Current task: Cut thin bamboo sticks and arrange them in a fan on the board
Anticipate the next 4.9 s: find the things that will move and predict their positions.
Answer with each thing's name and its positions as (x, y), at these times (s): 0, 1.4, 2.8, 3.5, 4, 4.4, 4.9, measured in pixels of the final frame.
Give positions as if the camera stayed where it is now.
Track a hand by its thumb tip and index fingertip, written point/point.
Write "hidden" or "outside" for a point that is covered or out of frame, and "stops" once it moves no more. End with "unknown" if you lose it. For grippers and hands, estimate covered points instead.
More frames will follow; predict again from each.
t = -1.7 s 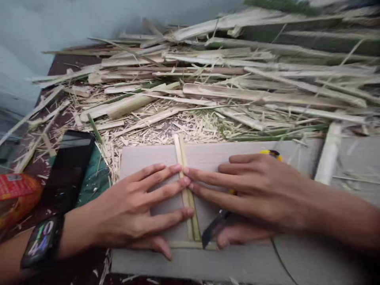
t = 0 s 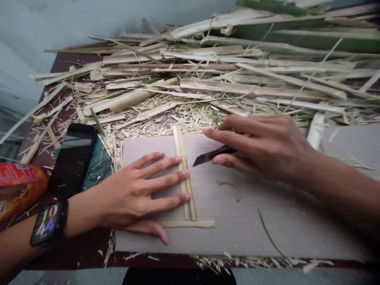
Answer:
yellow utility knife: (239, 141) (233, 157) (224, 167) (227, 163) (233, 144) (232, 146) (228, 156)
left hand: (167, 244)/(189, 196) (165, 248)/(187, 196) (173, 215)/(184, 191) (173, 223)/(187, 194) (174, 248)/(189, 192) (177, 248)/(189, 192) (179, 249)/(190, 192)
right hand: (211, 157)/(209, 135) (210, 168)/(210, 154) (203, 192)/(191, 164) (204, 189)/(192, 160) (219, 146)/(202, 139) (217, 152)/(201, 148) (218, 159)/(200, 155)

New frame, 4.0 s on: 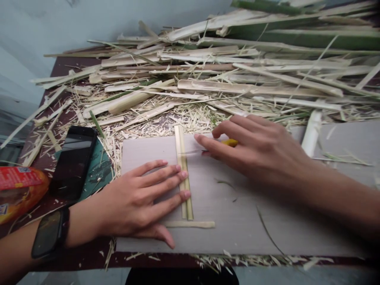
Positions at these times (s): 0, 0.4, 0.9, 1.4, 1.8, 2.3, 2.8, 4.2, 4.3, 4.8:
yellow utility knife: (230, 143) (229, 146) (225, 156) (221, 128) (236, 124) (234, 144) (221, 167) (244, 126) (242, 128) (242, 129)
pale flat bamboo stick: (180, 173) (181, 173) (182, 179) (183, 185) (184, 176) (185, 174) (185, 191) (179, 177) (180, 177) (184, 184)
greenish bamboo stick: (186, 173) (186, 175) (187, 181) (189, 186) (189, 177) (190, 173) (191, 192) (184, 178) (185, 178) (190, 184)
left hand: (174, 247)/(188, 192) (177, 247)/(188, 192) (179, 248)/(189, 192) (183, 242)/(188, 192) (179, 246)/(190, 192) (176, 224)/(187, 190) (180, 220)/(187, 190) (186, 221)/(188, 190) stops
right hand: (216, 146)/(200, 139) (214, 151)/(199, 148) (216, 159)/(198, 155) (215, 132)/(197, 127) (217, 136)/(213, 127) (223, 151)/(203, 146) (220, 169)/(204, 166) (230, 132)/(213, 127) (228, 134)/(213, 126) (202, 184)/(189, 163)

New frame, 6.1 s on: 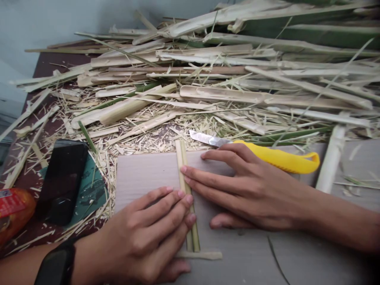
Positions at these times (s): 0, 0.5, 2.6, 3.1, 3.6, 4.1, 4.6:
yellow utility knife: (256, 150) (256, 150) (256, 150) (257, 154) (252, 162) (253, 159) (260, 150)
pale flat bamboo stick: (183, 192) (181, 194) (180, 199) (182, 191) (183, 185) stops
greenish bamboo stick: (189, 194) (188, 196) (188, 201) (189, 192) (189, 186) stops
left hand: (192, 264)/(192, 218) (194, 276)/(190, 223) unknown

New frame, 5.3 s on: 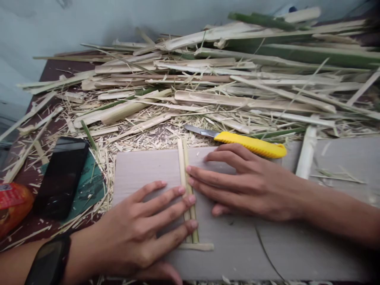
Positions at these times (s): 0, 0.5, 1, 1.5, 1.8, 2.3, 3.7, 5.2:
yellow utility knife: (236, 140) (236, 140) (236, 140) (236, 140) (236, 140) (236, 140) (238, 172) (231, 175)
left hand: (181, 284)/(195, 222) outside/(196, 222) outside/(199, 224) (183, 283)/(199, 223) outside/(199, 223) outside/(198, 224) outside/(196, 221) outside/(195, 219)
right hand: (211, 207)/(194, 181) (210, 209)/(192, 183) (209, 209)/(192, 184) (210, 208)/(192, 184) (212, 212)/(193, 183) (208, 201)/(193, 182) (241, 173)/(219, 170) (229, 176)/(209, 173)

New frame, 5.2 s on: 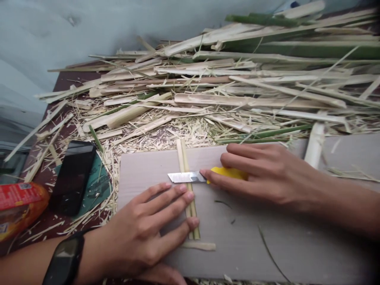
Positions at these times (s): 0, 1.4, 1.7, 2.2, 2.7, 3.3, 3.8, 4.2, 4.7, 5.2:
yellow utility knife: (228, 173) (239, 135) stops
pale flat bamboo stick: (184, 188) (172, 186) (157, 185) (172, 175) (176, 170) (176, 170) (180, 171) (183, 172) stops
greenish bamboo stick: (190, 188) (184, 191) (177, 192) (175, 185) (171, 162) (180, 178) (184, 175) (187, 184) hidden hidden
thin bamboo stick with a wider tip: (186, 245) (186, 245) (186, 245) (187, 223) (185, 223) (178, 234) (179, 234) (189, 240) (180, 243) (180, 243)
left hand: outside/(195, 217) (179, 232)/(190, 223) (173, 231)/(176, 228) (171, 235)/(183, 221) (187, 255)/(188, 207) (188, 257)/(185, 206) (188, 270)/(186, 206) outside/(192, 222) outside/(189, 216) outside/(189, 214)
right hand: (228, 175)/(208, 172) (214, 186)/(201, 172) (215, 194)/(197, 172) (217, 194)/(198, 171) (217, 196)/(199, 175) (218, 241)/(193, 201) (225, 259)/(194, 205) (224, 254)/(195, 204) (222, 246)/(196, 205) (223, 248)/(195, 205)

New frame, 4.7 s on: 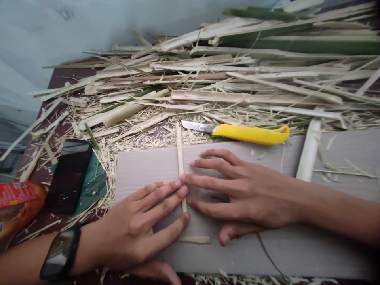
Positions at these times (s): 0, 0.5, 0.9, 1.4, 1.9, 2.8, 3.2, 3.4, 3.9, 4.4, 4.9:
pale flat bamboo stick: (181, 167) (181, 167) (182, 167) (181, 180) (182, 174) (178, 161) (176, 157) (176, 156) (176, 153) (174, 153) (169, 153)
left hand: outside/(186, 213) outside/(186, 211) (178, 284)/(187, 211) (182, 276)/(185, 210) (175, 233)/(175, 200) (160, 167)/(155, 169) (149, 167)/(149, 162) (147, 167)/(148, 159) (143, 160)/(143, 159) (144, 163)/(140, 166) (140, 164)/(137, 168)
right hand: (218, 242)/(193, 202) (219, 243)/(192, 202) (217, 241)/(192, 202) (171, 160)/(176, 149) (175, 137)/(186, 135) (197, 168)/(203, 162) (205, 162)/(210, 158) (207, 158)/(212, 156) (210, 153)/(212, 151) (210, 151)/(214, 148) (253, 107)/(247, 109)

